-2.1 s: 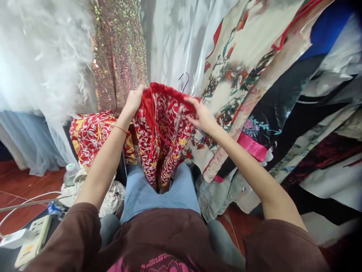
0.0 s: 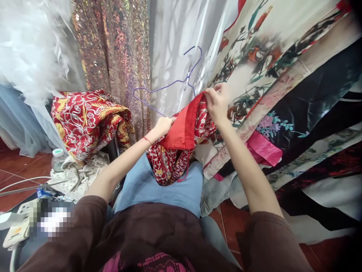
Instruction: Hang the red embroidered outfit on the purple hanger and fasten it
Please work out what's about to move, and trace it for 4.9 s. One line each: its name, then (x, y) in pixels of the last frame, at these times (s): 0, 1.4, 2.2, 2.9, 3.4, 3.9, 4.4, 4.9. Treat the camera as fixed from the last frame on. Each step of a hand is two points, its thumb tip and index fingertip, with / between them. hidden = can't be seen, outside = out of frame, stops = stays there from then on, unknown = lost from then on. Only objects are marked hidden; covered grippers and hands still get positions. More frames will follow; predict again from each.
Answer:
red embroidered skirt: (178, 144) (172, 136) (175, 130) (174, 122) (171, 126) (168, 129) (168, 131) (167, 126)
purple wire hanger: (186, 83) (187, 84) (190, 86) (192, 90) (190, 86) stops
left hand: (175, 124)/(175, 123) (138, 84)/(136, 85) unknown
right hand: (206, 96)/(202, 92) (197, 111)/(195, 108) (203, 113)/(203, 106) (201, 113)/(202, 107) (196, 112)/(197, 111) (196, 111)/(199, 110) (193, 110)/(193, 112) (196, 111)/(197, 114)

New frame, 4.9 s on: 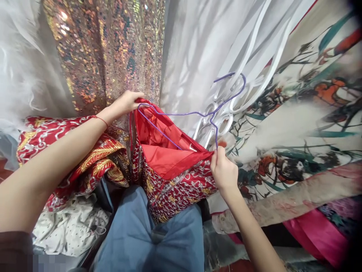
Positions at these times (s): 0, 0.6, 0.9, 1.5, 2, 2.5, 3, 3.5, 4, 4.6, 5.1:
red embroidered skirt: (173, 168) (181, 183) (187, 191) (187, 186) (188, 189) (187, 187) (188, 186) (186, 184) (180, 190) (198, 170) (200, 169)
purple wire hanger: (209, 116) (218, 120) (222, 124) (220, 122) (224, 121) stops
left hand: (149, 105)/(141, 106) (153, 122)/(152, 117) (167, 133)/(171, 131) (165, 125)/(163, 123) (167, 117)/(166, 126) unknown
right hand: (215, 152)/(215, 153) (225, 160)/(227, 150) (235, 163)/(232, 153) (221, 167)/(229, 151) (195, 151)/(192, 148) (171, 148)/(167, 136) (177, 142)/(168, 138) (176, 92)/(177, 99) (175, 150)/(170, 154) (158, 169)/(157, 172) (156, 178)/(155, 181)

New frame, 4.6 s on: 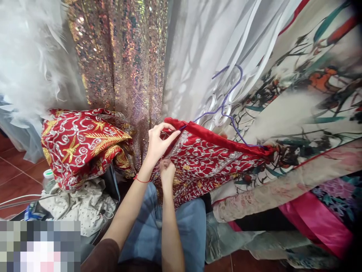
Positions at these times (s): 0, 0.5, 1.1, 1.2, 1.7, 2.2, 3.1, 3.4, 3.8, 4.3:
red embroidered skirt: (198, 159) (200, 159) (200, 158) (200, 159) (199, 160) (189, 166) (199, 162) stops
left hand: (178, 131)/(174, 131) (152, 166)/(153, 164) (155, 171)/(158, 172) (156, 173)/(160, 173) (159, 170)/(158, 177) (161, 168)/(159, 172) (161, 169)/(159, 174) (160, 168)/(161, 174) (174, 165)/(175, 164) (169, 163)/(170, 165)
right hand: (161, 160)/(160, 163) (159, 166)/(158, 170) (157, 165)/(155, 168) (158, 163)/(156, 165) (172, 134)/(169, 139) (186, 109)/(186, 116) (175, 154)/(173, 159) (188, 169)/(172, 179) (178, 171)/(175, 169) (167, 173)/(170, 169)

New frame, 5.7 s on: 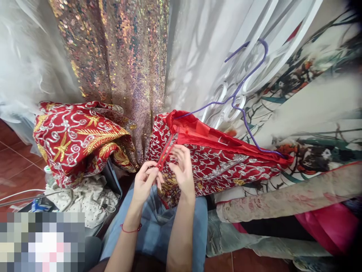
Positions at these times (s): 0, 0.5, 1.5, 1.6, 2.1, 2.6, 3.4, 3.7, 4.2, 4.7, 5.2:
red embroidered skirt: (204, 160) (196, 159) (197, 161) (197, 160) (202, 165) (197, 167) (198, 168) (198, 164) (200, 161) (190, 156) (191, 154)
left hand: (158, 167)/(158, 166) (151, 122)/(154, 122) (173, 122)/(178, 123) (170, 127)/(175, 133) (184, 138)/(181, 138) (178, 131)/(177, 133) (162, 119)/(166, 115) (170, 119)/(176, 114) (161, 106)/(163, 100) (148, 102)/(147, 96) (144, 100)/(146, 93)
right hand: (169, 160)/(172, 148) (210, 139)/(207, 146) (192, 119)/(191, 125) (193, 125)/(192, 131) (193, 132)/(186, 128) (183, 132)/(180, 131) (210, 144)/(206, 139) (279, 167)/(282, 156) (296, 150)/(296, 146) (257, 133)/(257, 132) (269, 130)/(266, 131)

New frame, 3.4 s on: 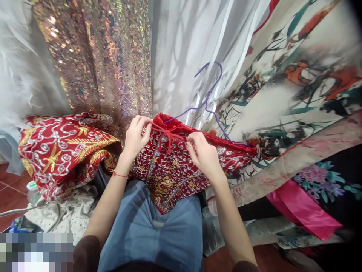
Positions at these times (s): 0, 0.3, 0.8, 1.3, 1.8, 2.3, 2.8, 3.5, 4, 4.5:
red embroidered skirt: (184, 165) (184, 162) (185, 158) (177, 155) (177, 154) (179, 158) (181, 156) (183, 157) (178, 156) (182, 154)
left hand: (150, 125)/(153, 122) (157, 124)/(162, 120) (148, 114)/(150, 109) (136, 111)/(135, 105) (133, 109)/(134, 103) (192, 126)/(187, 127) (185, 122)/(180, 126) (186, 123)/(181, 125) (158, 112)/(151, 115) (145, 82)/(148, 98)
right hand: (192, 143)/(189, 139) (247, 157)/(248, 148) (254, 141)/(256, 139) (226, 131)/(228, 131) (233, 128)/(233, 129) (225, 136)/(226, 134) (222, 151)/(216, 145) (220, 152)/(212, 144) (227, 130)/(227, 138) (233, 129)/(233, 135)

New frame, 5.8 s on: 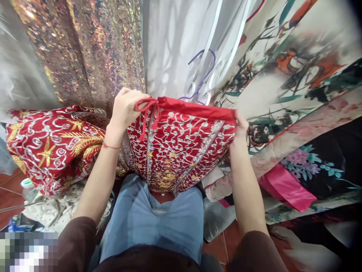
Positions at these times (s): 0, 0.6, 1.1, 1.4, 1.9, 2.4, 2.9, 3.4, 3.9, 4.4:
red embroidered skirt: (178, 144) (179, 148) (179, 149) (178, 149) (173, 151) stops
red and gold embroidered jacket: (54, 147) (54, 147) (54, 147) (54, 147) (58, 149) (38, 151) (111, 136) (132, 136) (125, 124) (141, 91)
left hand: (150, 102)/(150, 104) (142, 100)/(145, 106) (140, 99)/(141, 112) (136, 102)/(141, 107) (110, 174)/(118, 179) (32, 173)/(43, 167) (96, 107)/(94, 110) (130, 74)/(124, 79) (128, 83)/(124, 88) (139, 79)/(129, 86)
right hand: (232, 109)/(225, 116) (231, 128)/(227, 131) (230, 124)/(225, 132) (230, 126)/(231, 127) (97, 151)/(94, 140) (56, 124)/(61, 127) (112, 118)/(111, 113) (134, 94)/(143, 89) (130, 123)/(138, 125) (164, 89)/(165, 85)

